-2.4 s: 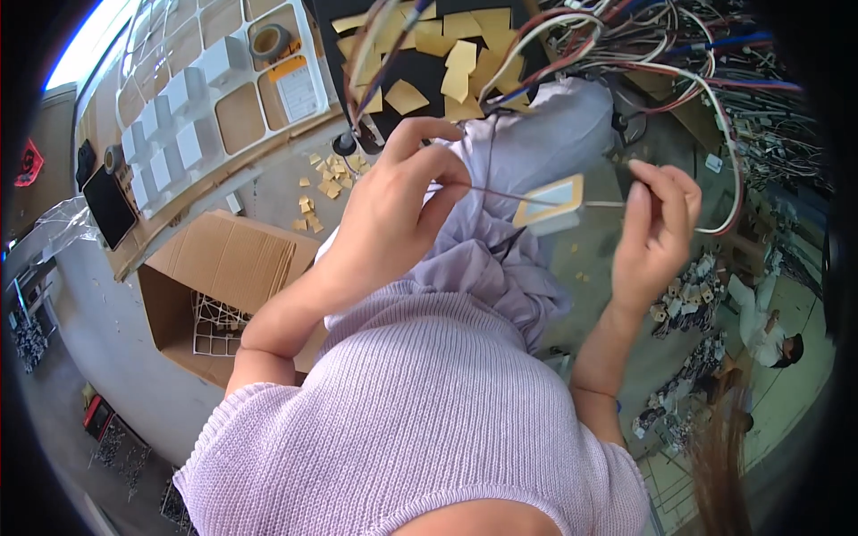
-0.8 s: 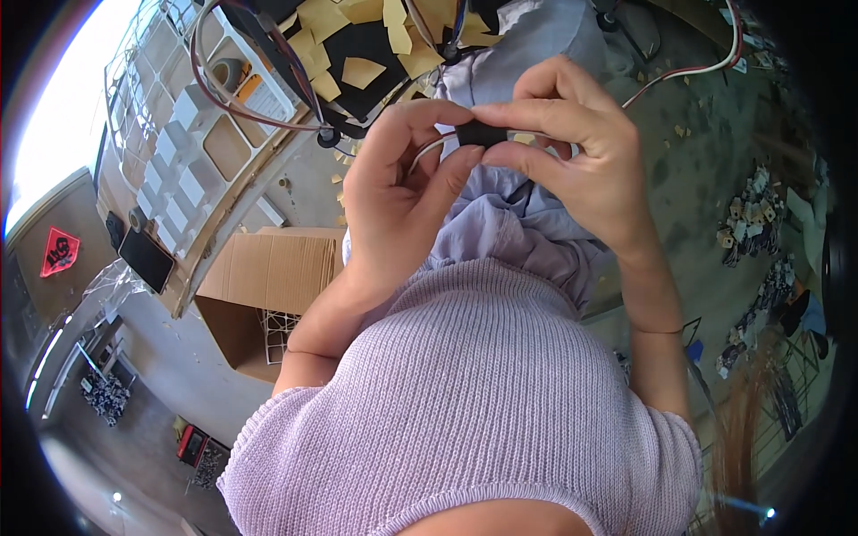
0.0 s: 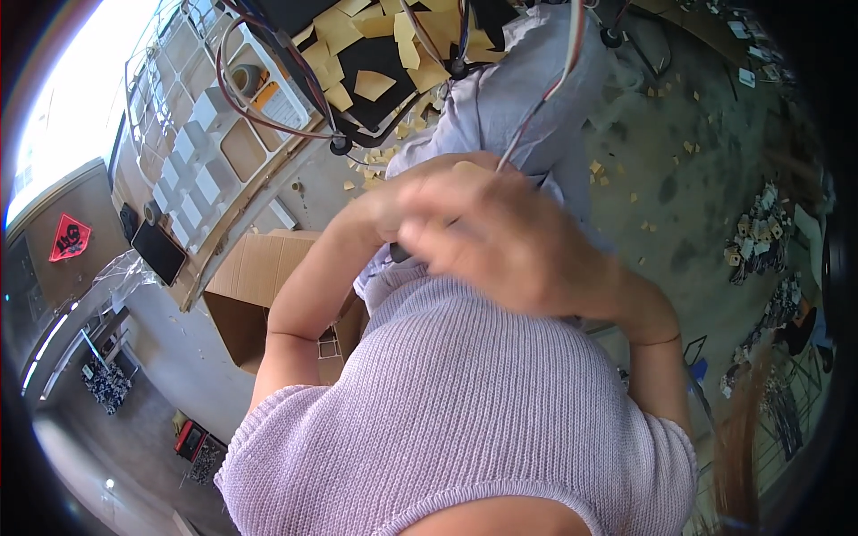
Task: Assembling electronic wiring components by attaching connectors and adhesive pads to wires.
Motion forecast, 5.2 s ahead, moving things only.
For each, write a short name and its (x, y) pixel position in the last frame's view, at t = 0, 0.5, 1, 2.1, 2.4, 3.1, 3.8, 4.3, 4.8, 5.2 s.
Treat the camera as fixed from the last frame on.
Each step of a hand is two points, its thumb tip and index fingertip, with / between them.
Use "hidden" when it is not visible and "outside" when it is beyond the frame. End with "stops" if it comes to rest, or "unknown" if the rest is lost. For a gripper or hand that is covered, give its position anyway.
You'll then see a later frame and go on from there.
gray plastic housing with yellow rim: (466, 167) (460, 237) (498, 320) (507, 304) (513, 215) (491, 139) (493, 164) (457, 201) (368, 240) (218, 280)
red and white wire harness with black connector: (520, 134) (525, 155) (597, 186) (609, 144) (649, 106) (494, 153) (491, 186) (403, 244) (261, 419) (147, 346)
red and white wire harness with black connector: hidden hidden hidden hidden hidden hidden hidden hidden outside (735, 52)
black foam adhesive pad: (401, 251) (460, 274) (511, 295) (526, 222) (530, 202) (460, 81) (491, 107) hidden hidden hidden
left hand: (499, 194)/(515, 190) (488, 250)/(502, 228) (504, 331)/(525, 315) (514, 315)/(532, 240) (511, 224)/(520, 159) (481, 111)/(490, 86) (517, 139)/(527, 108) (401, 323)/(437, 86) (214, 524)/(210, 531) (111, 430)/(111, 429)
right hand: (442, 252)/(415, 226) (575, 147)/(576, 133) (537, 274)/(537, 268) (550, 277)/(529, 259) (561, 201)/(567, 183) (502, 209)/(514, 185) (486, 241)/(497, 196) (479, 294)/(477, 280) outside (792, 106)/(781, 89)

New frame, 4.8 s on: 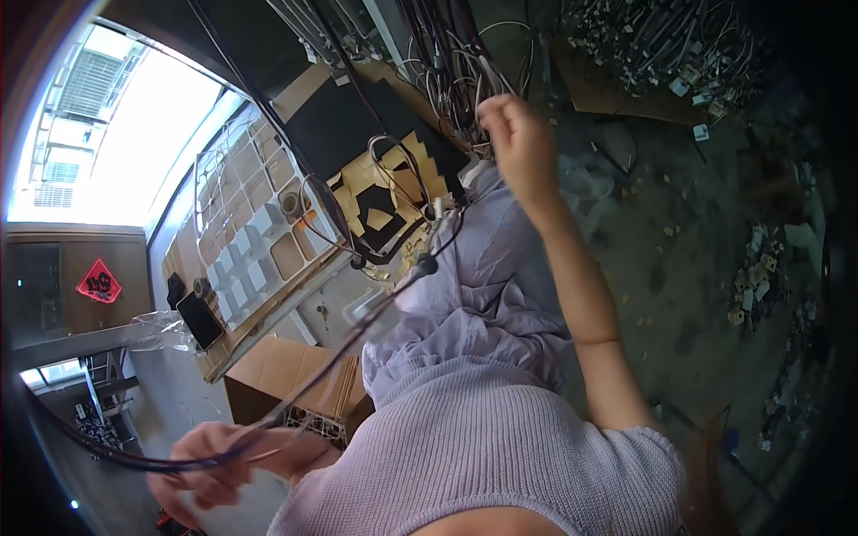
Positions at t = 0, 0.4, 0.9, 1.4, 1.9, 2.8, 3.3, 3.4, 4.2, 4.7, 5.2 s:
gray plastic housing with yellow rim: (369, 308) (246, 354) (242, 364) hidden hidden hidden hidden hidden hidden hidden hidden
gray plastic housing with yellow rim: (261, 275) (261, 275) (261, 275) (261, 275) (261, 275) (236, 303) (359, 298) (368, 299) (397, 299) (434, 311) (503, 235)
red and white wire harness with black connector: (268, 422) (170, 381) (182, 358) hidden hidden hidden hidden hidden hidden hidden hidden
red and white wire harness with black connector: (489, 78) (638, 118) (608, 121) (540, 253) (449, 265) (454, 241) (477, 227) (482, 228) (510, 208) (520, 218) (481, 272)
left hand: (188, 491)/(180, 497) (108, 425)/(108, 423) (174, 365)/(156, 361) (464, 307)/(473, 305) (280, 284)/(281, 284) (214, 309)/(229, 288) (325, 294)/(365, 279) (338, 293)/(375, 279) (373, 305)/(411, 290) (437, 310)/(442, 296) (447, 289)/(446, 281)
right hand: (499, 105)/(503, 105) (693, 126)/(685, 119) (619, 181)/(602, 183) (697, 135)/(689, 156) (382, 351)/(376, 341) (319, 293)/(301, 276) (405, 295)/(391, 282) (410, 294)/(398, 283) (447, 282)/(440, 271) (448, 295)/(442, 266) (521, 275)/(515, 219)

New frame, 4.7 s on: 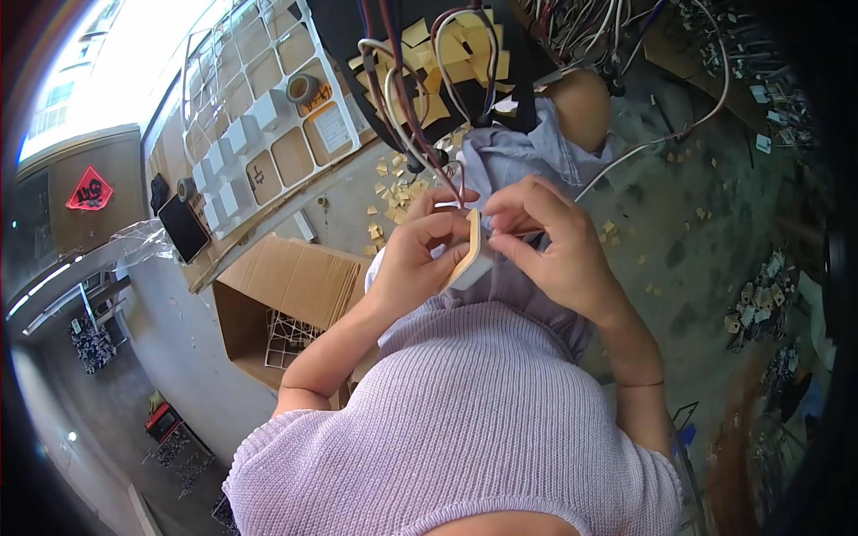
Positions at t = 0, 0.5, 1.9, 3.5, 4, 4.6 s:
gray plastic housing with yellow rim: (471, 252) (580, 186) (612, 197) (620, 248) (616, 237) (658, 207)
red and white wire harness with black connector: (603, 172) (542, 222) (570, 232) (562, 211) (566, 211) (560, 195)
left hand: (474, 249)/(483, 233) (496, 232)/(496, 221) (529, 239)/(532, 219) (508, 182)/(575, 202) (516, 182)/(579, 197) (554, 226)/(575, 191)
right hand: (497, 242)/(498, 206) (587, 239)/(601, 173) (564, 238)/(573, 233) (610, 217)/(613, 212) (611, 218)/(614, 202) (590, 200)/(598, 196)

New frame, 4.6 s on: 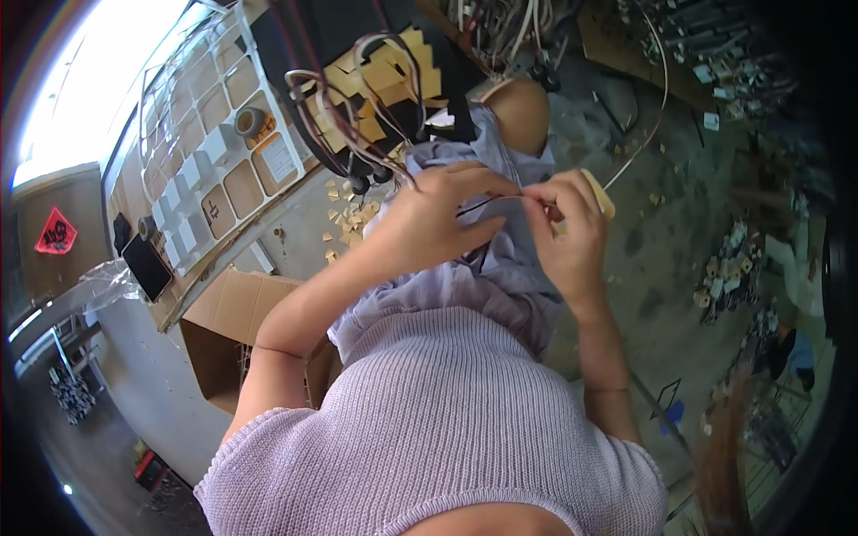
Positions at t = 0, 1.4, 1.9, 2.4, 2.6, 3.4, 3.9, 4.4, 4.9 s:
gray plastic housing with yellow rim: (598, 196) (564, 217) (557, 215) (572, 212) (569, 209) (566, 170) (553, 158) (552, 231) (524, 238)
red and white wire harness with black connector: (499, 198) (533, 240) (538, 238) (563, 239) (566, 233) (608, 134) (581, 122) (488, 190) (483, 183)
black foam adhesive pad: hidden hidden hidden hidden (393, 55) (557, 203) (545, 185) (520, 184) (517, 181)
left hand: (495, 228)/(513, 192) (508, 241)/(510, 235) (504, 236)/(506, 234) (528, 247)/(529, 238) (525, 243)/(528, 235) (526, 195)/(522, 199) (522, 202)/(520, 201) (515, 204)/(505, 163) (493, 191)/(501, 171)
right hand: (530, 199)/(536, 194) (368, 46)/(374, 44) (365, 40)/(371, 33) (399, 45)/(396, 37) (407, 50)/(400, 41) (562, 205)/(572, 179) (537, 191)/(576, 145) (527, 193)/(538, 174) (525, 196)/(531, 167)

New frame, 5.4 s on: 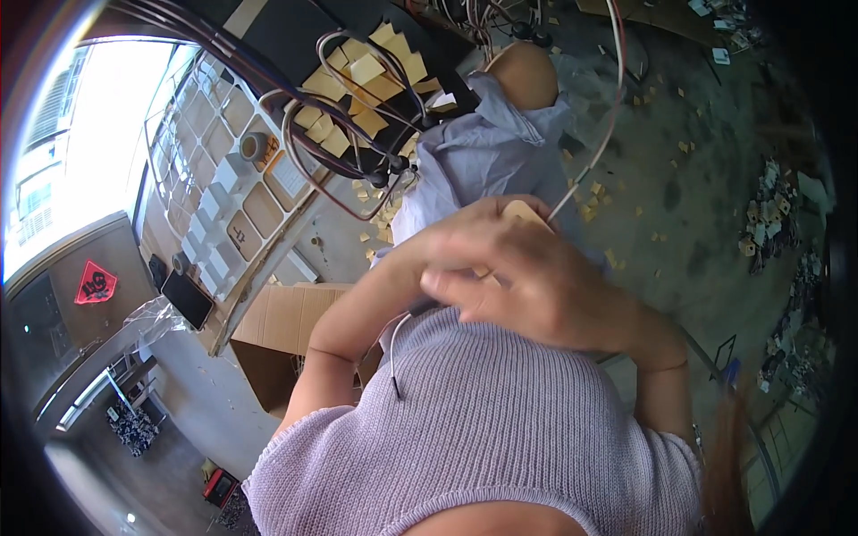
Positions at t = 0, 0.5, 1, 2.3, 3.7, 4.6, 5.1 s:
gray plastic housing with yellow rim: (526, 218) (464, 272) (501, 346) (472, 136) (461, 225) (432, 263) (418, 255)
red and white wire harness with black connector: (570, 194) (539, 211) (617, 225) (483, 177) (577, 213) (286, 332) hidden
red and white wire harness with black connector: hidden hidden hidden hidden hidden outside (802, 129)
black foam adhesive pad: (526, 205) (524, 264) (520, 321) (445, 90) (505, 235) hidden hidden
left hand: (532, 260)/(558, 232) (492, 283)/(506, 257) (515, 349)/(532, 315) (472, 118)/(454, 87) (442, 253)/(445, 147) (147, 375)/(126, 358) (727, 163)/(775, 87)
right hand: (470, 297)/(441, 264) (601, 183)/(599, 168) (539, 309)/(538, 297) (490, 209)/(513, 190) (661, 173)/(645, 146) unknown

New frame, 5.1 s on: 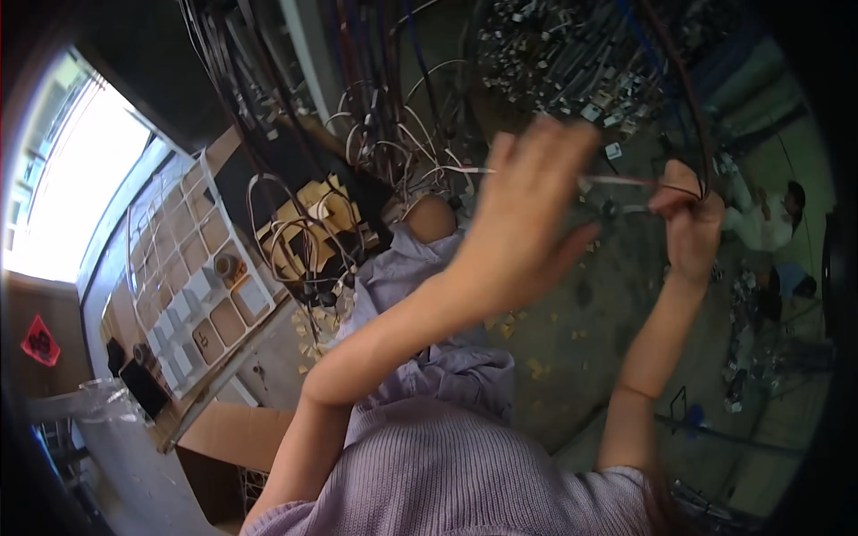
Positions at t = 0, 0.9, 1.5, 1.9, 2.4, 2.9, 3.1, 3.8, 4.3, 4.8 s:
gray plastic housing with yellow rim: (354, 370) (330, 353) (330, 353) (330, 353) (330, 353) (330, 353) (330, 353) (330, 353) (330, 353) hidden
gray plastic housing with yellow rim: (206, 287) (206, 287) (223, 294) (185, 326) (378, 270) (470, 243) (468, 233) (461, 244) (459, 247) (453, 251)
red and white wire harness with black connector: (630, 182) (430, 282) (294, 260) (329, 216) (416, 195) (481, 219) (501, 261) (508, 214) (489, 232) (515, 234)
left hand: (562, 243)/(579, 173) (369, 382)/(369, 370) (197, 286)/(192, 275) (191, 308)/(178, 289) (415, 330)/(386, 288) (488, 273)/(473, 239) (479, 260)/(470, 238) (483, 275)/(476, 240) (483, 276)/(472, 243) (468, 282)/(461, 253)
right hand: (681, 199)/(660, 161) (396, 376)/(380, 360) (229, 306)/(212, 277) (191, 358)/(172, 298) (390, 279)/(380, 233) (498, 234)/(489, 216) (512, 237)/(508, 220) (505, 254)/(504, 239) (502, 263)/(502, 246) (480, 282)/(484, 267)

